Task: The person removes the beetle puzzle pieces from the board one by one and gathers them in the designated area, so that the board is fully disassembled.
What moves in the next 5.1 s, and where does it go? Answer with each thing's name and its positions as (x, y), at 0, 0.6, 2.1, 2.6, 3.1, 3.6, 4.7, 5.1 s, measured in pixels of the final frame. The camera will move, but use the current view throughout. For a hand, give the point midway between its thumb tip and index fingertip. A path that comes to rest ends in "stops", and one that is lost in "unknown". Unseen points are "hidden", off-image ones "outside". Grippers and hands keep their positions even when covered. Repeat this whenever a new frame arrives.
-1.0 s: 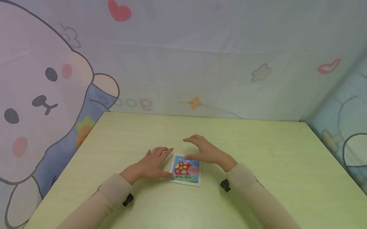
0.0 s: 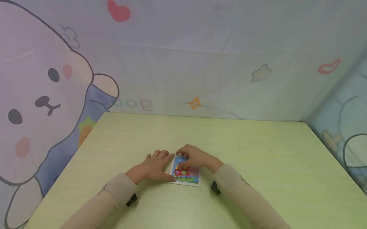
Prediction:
blue corner puzzle piece with a bit of red shell: (179, 160) (179, 160) (178, 160) (179, 159) (179, 159) (180, 158) (210, 145) (211, 145)
right hand: (177, 157) (176, 159) (176, 159) (176, 158) (176, 157) (180, 153) (207, 141) (208, 141)

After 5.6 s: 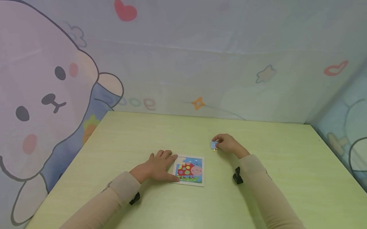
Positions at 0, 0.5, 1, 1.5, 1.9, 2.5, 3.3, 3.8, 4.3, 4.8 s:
right hand: (212, 141) (211, 141) (211, 139) (200, 135) (190, 143) (185, 153) (184, 161) (184, 161) (184, 161) (185, 159)

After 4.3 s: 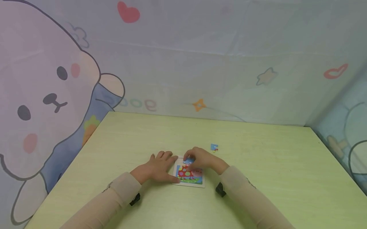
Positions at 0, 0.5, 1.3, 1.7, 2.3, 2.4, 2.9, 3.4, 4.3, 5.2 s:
blue edge puzzle piece with two side tabs: (189, 162) (189, 161) (189, 161) (188, 161) (189, 161) (189, 161) (189, 161) (194, 156) (221, 141) (228, 145)
right hand: (185, 162) (185, 160) (186, 156) (186, 158) (187, 159) (187, 159) (187, 158) (192, 153) (216, 139) (222, 140)

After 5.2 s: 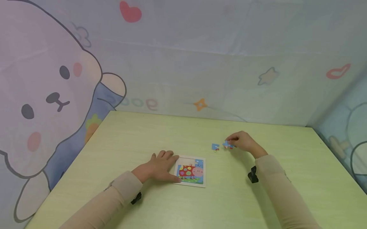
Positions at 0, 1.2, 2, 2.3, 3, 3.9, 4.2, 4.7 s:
right hand: (223, 140) (224, 143) (223, 143) (221, 140) (210, 142) (197, 155) (195, 159) (193, 162)

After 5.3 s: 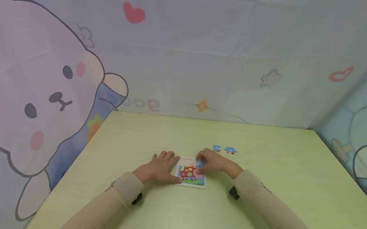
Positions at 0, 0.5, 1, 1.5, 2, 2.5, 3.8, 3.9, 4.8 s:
blue corner puzzle piece with beetle antennae: (200, 163) (200, 164) (200, 164) (200, 163) (200, 163) (202, 161) (236, 147) (239, 147) (245, 151)
right hand: (194, 163) (195, 163) (195, 163) (195, 162) (197, 159) (200, 155) (231, 143) (233, 143) (240, 145)

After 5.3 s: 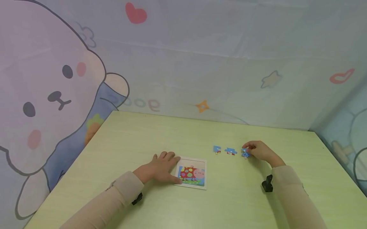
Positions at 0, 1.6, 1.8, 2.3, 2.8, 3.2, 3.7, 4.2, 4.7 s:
right hand: (239, 148) (237, 145) (233, 143) (219, 141) (199, 147) (187, 154) (182, 159) (181, 163) (181, 165)

